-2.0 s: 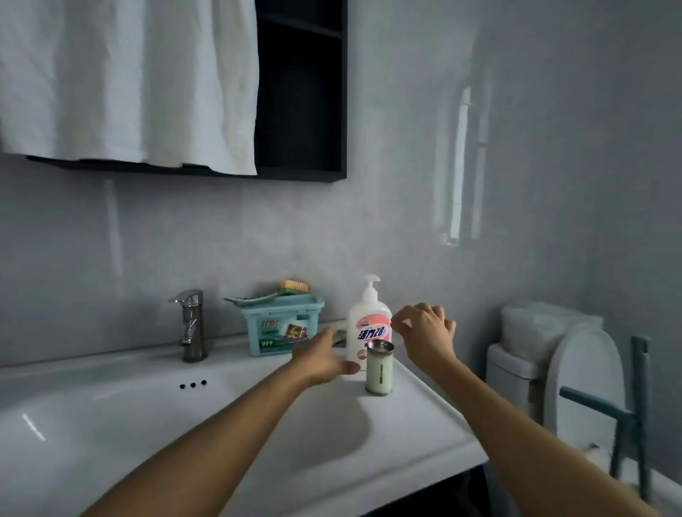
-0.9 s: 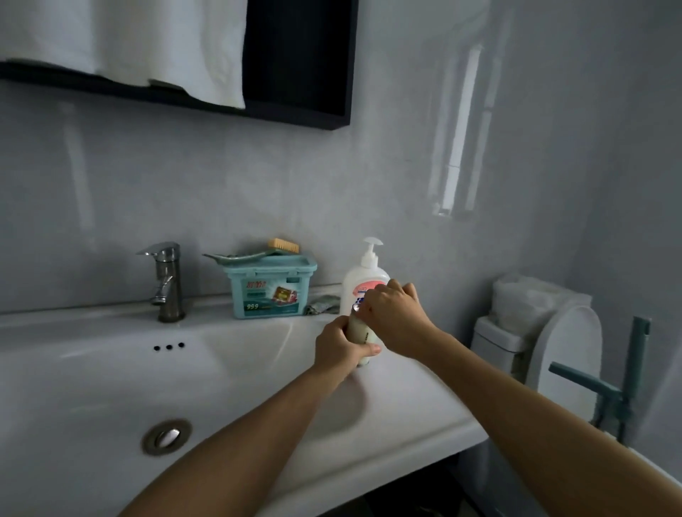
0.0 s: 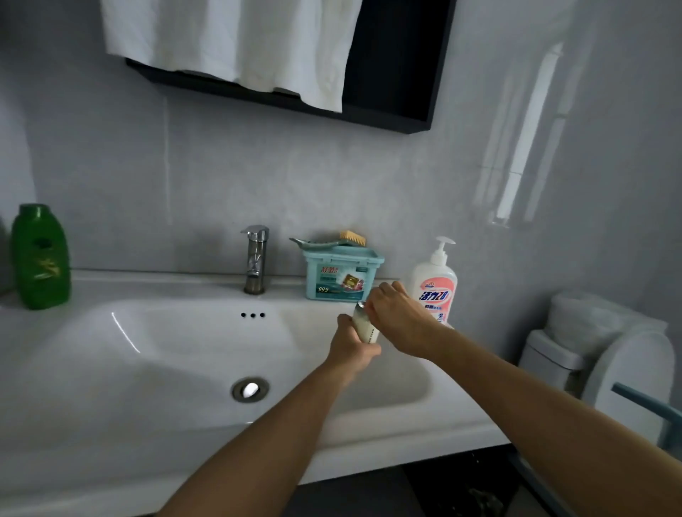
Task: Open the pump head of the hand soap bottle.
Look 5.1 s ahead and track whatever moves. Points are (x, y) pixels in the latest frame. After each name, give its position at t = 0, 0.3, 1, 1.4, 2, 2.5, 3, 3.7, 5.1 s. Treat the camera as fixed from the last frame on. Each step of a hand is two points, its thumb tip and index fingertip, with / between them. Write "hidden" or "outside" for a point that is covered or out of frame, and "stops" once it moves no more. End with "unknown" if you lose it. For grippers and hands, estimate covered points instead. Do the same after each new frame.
small clear jar of pale green liquid: (365, 327) (364, 327) (370, 331) (368, 331) (369, 332) (367, 335) (370, 336) (381, 344) (474, 347)
round metal lid: (363, 307) (362, 306) (366, 290) (365, 303) (374, 310) (388, 299) (374, 314) (424, 306) (508, 381)
left hand: (376, 347)/(360, 327) (377, 348)/(360, 327) (381, 351)/(362, 328) (382, 352)/(363, 329) (382, 354)/(362, 329) (380, 352)/(361, 330) (382, 354)/(363, 332) (397, 359)/(383, 340) (489, 369)/(448, 334)
right hand: (378, 311)/(366, 299) (378, 308)/(368, 299) (381, 282)/(383, 294) (379, 291)/(381, 303) (389, 297)/(387, 307) (404, 287)/(402, 300) (386, 307)/(386, 307) (439, 311)/(438, 309) (525, 391)/(540, 397)

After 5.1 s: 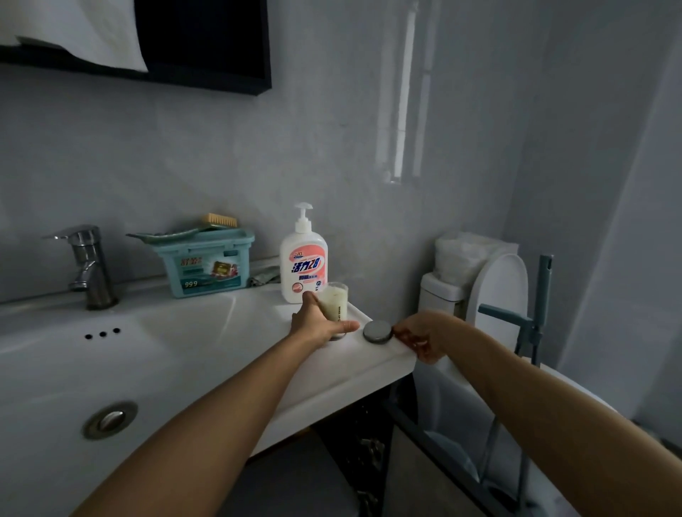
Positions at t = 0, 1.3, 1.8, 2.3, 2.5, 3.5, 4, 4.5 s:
small clear jar of pale green liquid: (334, 310) (310, 308) stops
white hand soap bottle with pink label: (304, 268) (303, 267) (282, 264) (162, 321) (132, 345) (110, 339) (107, 337) (96, 342)
white pump head with tube: (303, 223) (303, 223) (283, 210) (166, 240) (128, 260) (99, 258) (96, 260) (107, 263)
left hand: (360, 326)/(322, 301) (321, 259)/(287, 250) (303, 265)/(286, 254) (186, 321)/(178, 293) (157, 344)/(147, 310) (138, 330)/(123, 308) (131, 327)/(107, 304) (127, 329)/(90, 308)
right hand: (394, 336)/(403, 339) (304, 232)/(319, 239) (267, 216)/(289, 225) (136, 251)/(156, 257) (98, 274)/(112, 278) (74, 251)/(106, 272) (94, 261)/(105, 252) (83, 272)/(110, 262)

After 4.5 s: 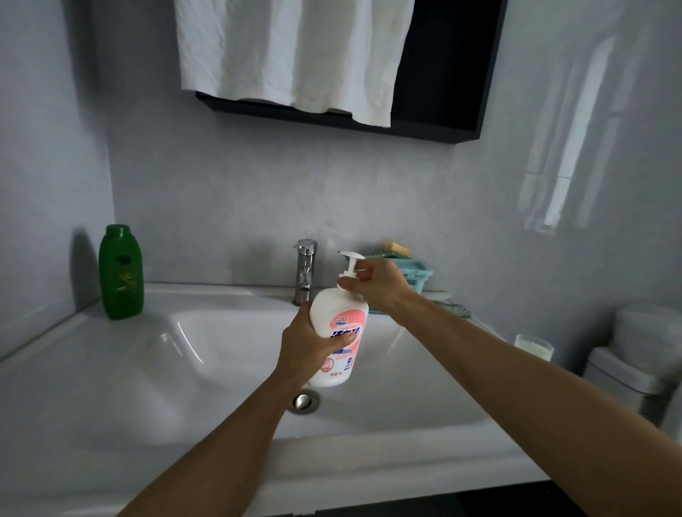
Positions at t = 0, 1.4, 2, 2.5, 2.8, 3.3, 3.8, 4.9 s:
white pump head with tube: (350, 275) (351, 275) (384, 251) (414, 243) (428, 237) (386, 241) (393, 230) (442, 226)
left hand: (354, 331)/(328, 307) (352, 335)/(324, 308) (353, 339)/(326, 310) (354, 342)/(329, 309) stops
right hand: (336, 279)/(346, 274) (327, 275)/(362, 261) (371, 245)/(401, 229) (400, 233)/(432, 222) (415, 229)/(444, 222) (376, 241)/(398, 215) (384, 228)/(401, 210) (439, 218)/(454, 209)

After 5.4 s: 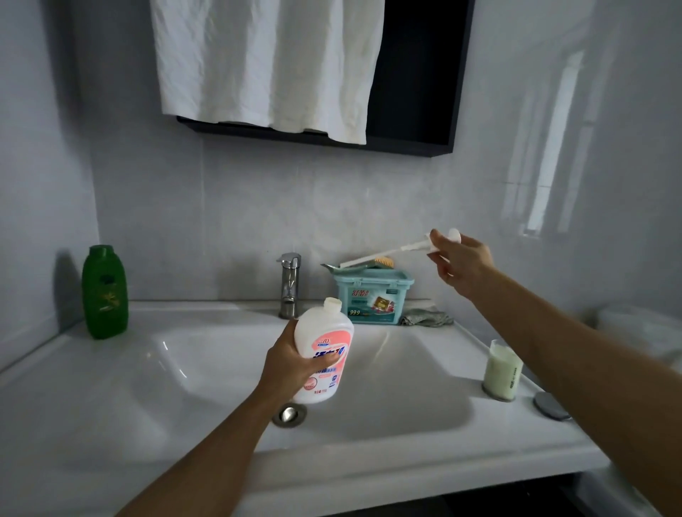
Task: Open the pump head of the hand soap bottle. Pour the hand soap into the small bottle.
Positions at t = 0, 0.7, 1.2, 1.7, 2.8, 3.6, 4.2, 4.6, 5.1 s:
small clear jar of pale green liquid: (503, 371) (503, 371) (503, 371) (503, 371) (503, 371) (503, 371) (503, 372) (500, 371) (440, 315)
white hand soap bottle with pink label: (321, 355) (337, 325) (385, 337) (377, 337) (381, 339) (390, 344) (389, 354) (389, 356) (355, 332)
white pump head with tube: (435, 242) (486, 250) (518, 299) (484, 313) (458, 329) stops
left hand: (337, 358)/(316, 327) (360, 322)/(332, 304) (406, 334)/(379, 319) (397, 334)/(372, 320) (401, 338)/(373, 320) (406, 345)/(383, 322) (411, 356)/(380, 331) (407, 355)/(380, 333) (372, 335)/(352, 316)
right hand: (429, 231)/(439, 233) (481, 235)/(489, 244) (520, 287)/(532, 280) (478, 308)/(483, 308) (450, 327)/(464, 331) (506, 319)/(501, 320) (507, 388)/(498, 361) (493, 378)/(491, 359) (431, 324)/(432, 311)

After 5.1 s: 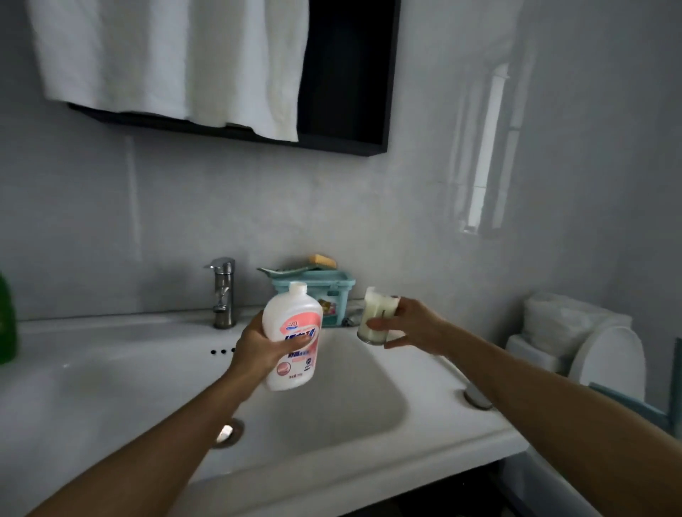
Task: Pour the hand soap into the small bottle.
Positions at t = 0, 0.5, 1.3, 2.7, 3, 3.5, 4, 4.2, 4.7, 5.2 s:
small clear jar of pale green liquid: (376, 318) (281, 313) (278, 326) stops
white hand soap bottle with pink label: (291, 340) (218, 378) (222, 375) (214, 375) stops
left hand: (308, 342)/(289, 323) (233, 385)/(218, 354) (230, 393)/(225, 362) (219, 399)/(218, 371) stops
right hand: (368, 327)/(370, 313) (266, 320)/(270, 305) (266, 332)/(267, 317) (267, 328)/(270, 313) (266, 332)/(270, 313) stops

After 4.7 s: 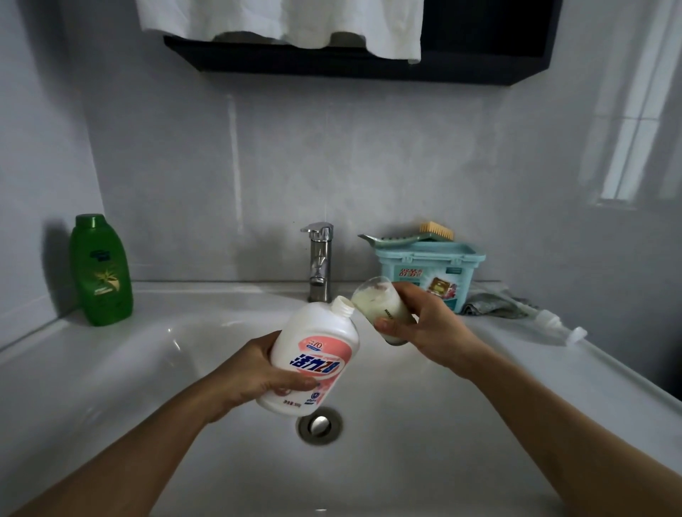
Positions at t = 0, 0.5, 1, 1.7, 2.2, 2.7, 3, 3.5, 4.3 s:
white hand soap bottle with pink label: (310, 359) (310, 360) (312, 361) (313, 365) (313, 367) (315, 369) stops
left hand: (316, 387)/(315, 354) (316, 389)/(314, 355) (316, 389)/(314, 354) (319, 394)/(316, 359) (320, 396)/(317, 360) stops

